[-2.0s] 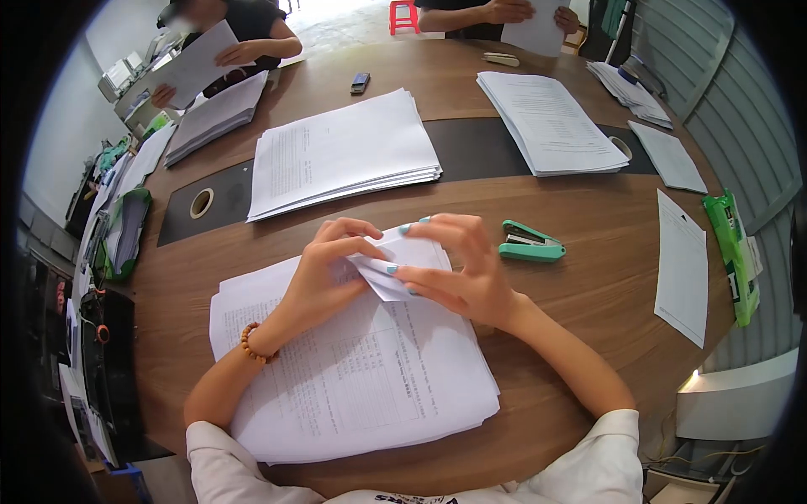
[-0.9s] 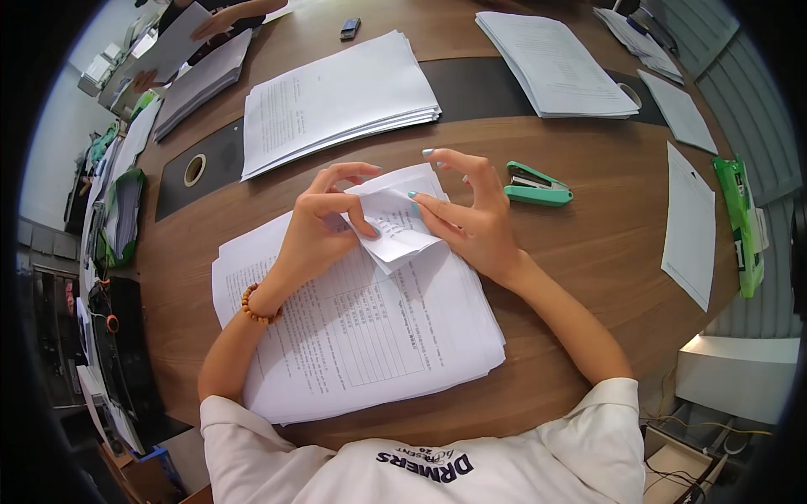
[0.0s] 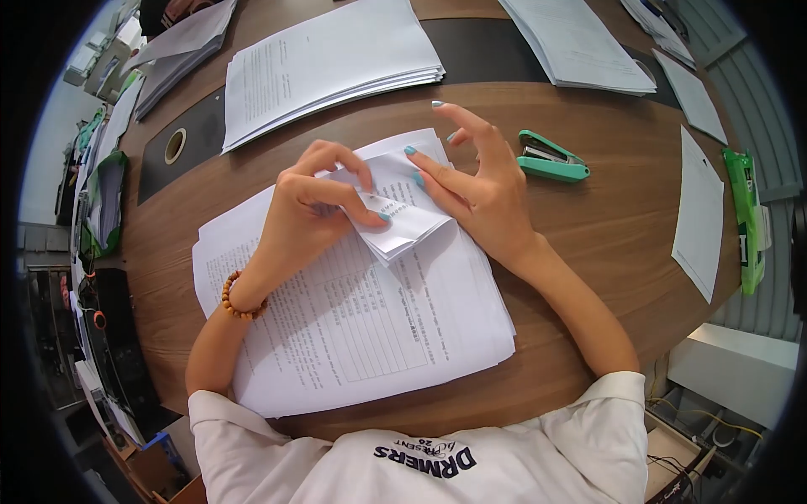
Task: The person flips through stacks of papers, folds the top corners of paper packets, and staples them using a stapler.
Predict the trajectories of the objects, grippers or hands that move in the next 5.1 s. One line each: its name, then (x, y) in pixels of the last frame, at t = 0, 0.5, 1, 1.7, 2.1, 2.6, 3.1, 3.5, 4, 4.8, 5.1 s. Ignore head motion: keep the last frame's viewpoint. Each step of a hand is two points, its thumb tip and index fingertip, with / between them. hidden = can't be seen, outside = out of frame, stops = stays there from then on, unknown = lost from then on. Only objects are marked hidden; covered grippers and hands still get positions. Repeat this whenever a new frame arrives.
thin packet of printed sheets: (356, 292) (355, 290) (355, 291) (353, 294) (354, 294) (355, 296) (341, 297) (337, 274) (334, 278) (344, 295) (349, 299)
left hand: (362, 219)/(381, 221) (344, 218)/(339, 216) (339, 217)/(321, 214) (383, 154)/(395, 134) (385, 153)/(397, 131) (397, 155)/(397, 140) (396, 155)/(399, 134) unknown
right hand: (433, 178)/(413, 158) (435, 212)/(418, 176) (412, 244)/(408, 241) (438, 167)/(434, 140) (433, 169)/(429, 136) (433, 149)/(431, 142) (429, 159)/(428, 147) (427, 159)/(427, 154) (427, 156)/(426, 153) (427, 152)/(427, 143) (435, 158)/(436, 132)

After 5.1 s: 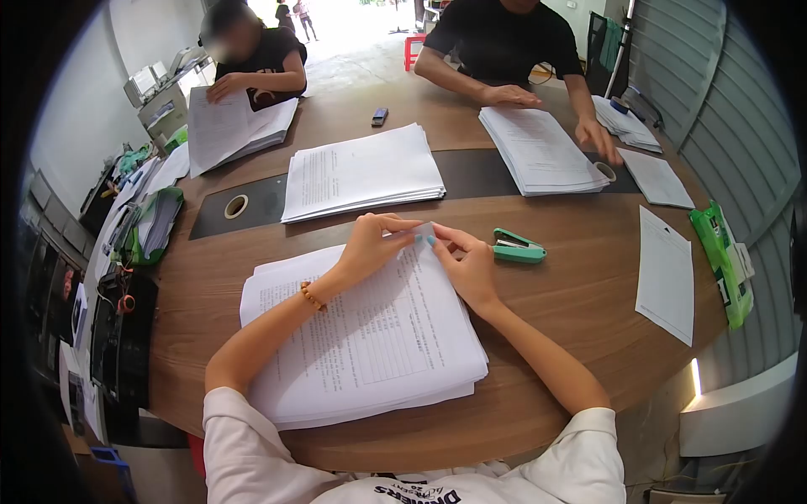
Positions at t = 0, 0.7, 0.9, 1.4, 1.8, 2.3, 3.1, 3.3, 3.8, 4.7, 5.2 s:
green stapler: (518, 248) (518, 248) (514, 248) (457, 234) (448, 238) (445, 234) (479, 226) (506, 239) stops
thin packet of printed sheets: (366, 335) (367, 335) (368, 335) (367, 339) (367, 340) (367, 339) (367, 335) (369, 330) (384, 194) (360, 171) (364, 171)
left hand: (412, 239)/(420, 222) (409, 242)/(420, 226) (409, 243)/(420, 226) (409, 241)/(414, 233) (411, 241)/(414, 232) (414, 247)/(419, 229) (410, 248)/(416, 221) (396, 236)/(400, 225) (290, 109)/(297, 105) (289, 211)/(291, 203) (278, 203)/(285, 196)
right hand: (434, 241)/(436, 226) (494, 240)/(503, 211) (508, 261)/(516, 231) (461, 250)/(453, 221) (452, 254)/(445, 229) (448, 249)/(444, 230) (477, 249)/(473, 222) (501, 255)/(508, 223) (408, 213)/(411, 200) (369, 191)/(345, 186) (447, 210)/(443, 201)

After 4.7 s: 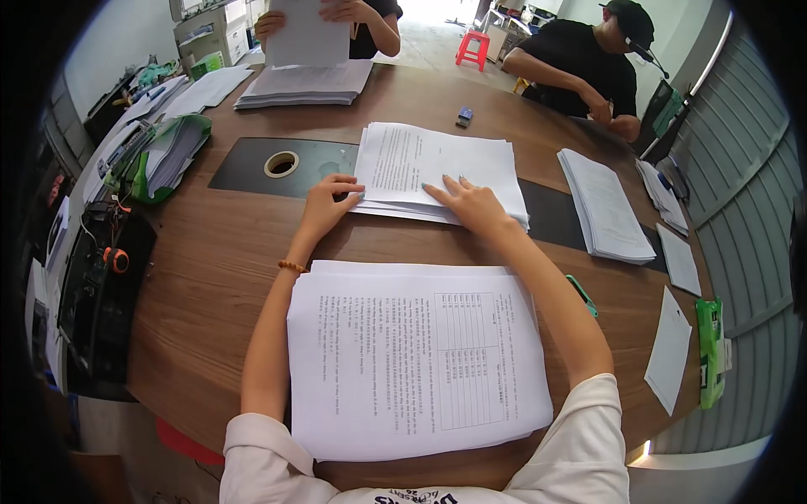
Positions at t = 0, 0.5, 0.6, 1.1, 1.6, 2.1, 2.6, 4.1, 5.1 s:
left hand: (357, 194)/(360, 185) (348, 181)/(355, 174) (362, 174)/(366, 160) (307, 289)/(300, 256) (309, 349)/(290, 303) (319, 350)/(285, 303) (314, 345)/(295, 299) (305, 340)/(283, 295) (304, 340)/(268, 287)
right hand: (452, 201)/(427, 186) (554, 263)/(548, 250) (562, 296)/(559, 284) (568, 345)/(558, 330) (536, 366)/(538, 336) (535, 369)/(538, 336) (540, 350)/(537, 324) (526, 325)/(526, 297) (539, 322)/(528, 298)

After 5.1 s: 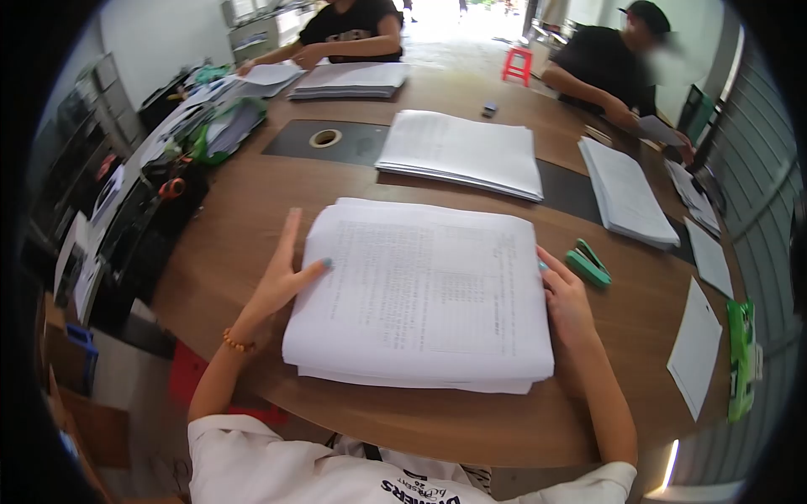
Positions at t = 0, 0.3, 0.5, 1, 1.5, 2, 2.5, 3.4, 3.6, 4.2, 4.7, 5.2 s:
thick stack of printed forms: (422, 292) (418, 292) (417, 291) (429, 306) stops
left hand: (318, 257)/(297, 214) (327, 263)/(317, 225) (323, 260)/(311, 221) (415, 401)/(457, 425) (470, 375)/(430, 414) (483, 381)/(476, 367) (493, 237)/(505, 213) (502, 251)/(516, 215) (502, 253)/(516, 219) (499, 241)/(504, 224) (493, 243)/(495, 240) (491, 243)/(496, 240)
right hand: (542, 269)/(533, 250) (529, 269)/(532, 247) (528, 271)/(533, 248) (530, 271)/(532, 248) (530, 271)/(532, 248) (531, 271)/(532, 249) (530, 271)/(534, 247) (519, 271)/(534, 244) (519, 270)/(530, 245) (530, 248)/(538, 244) (524, 241)/(529, 229) (531, 230)/(533, 227)

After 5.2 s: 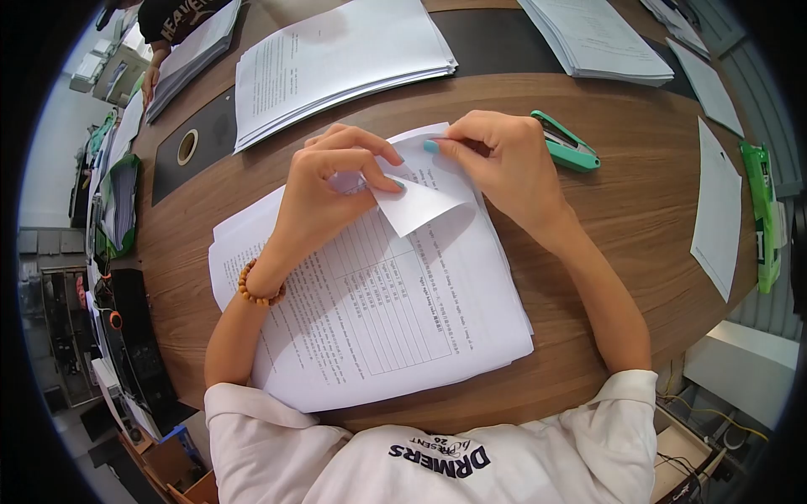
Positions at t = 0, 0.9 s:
right hand: (444, 147)/(447, 138) (435, 162)/(449, 136)

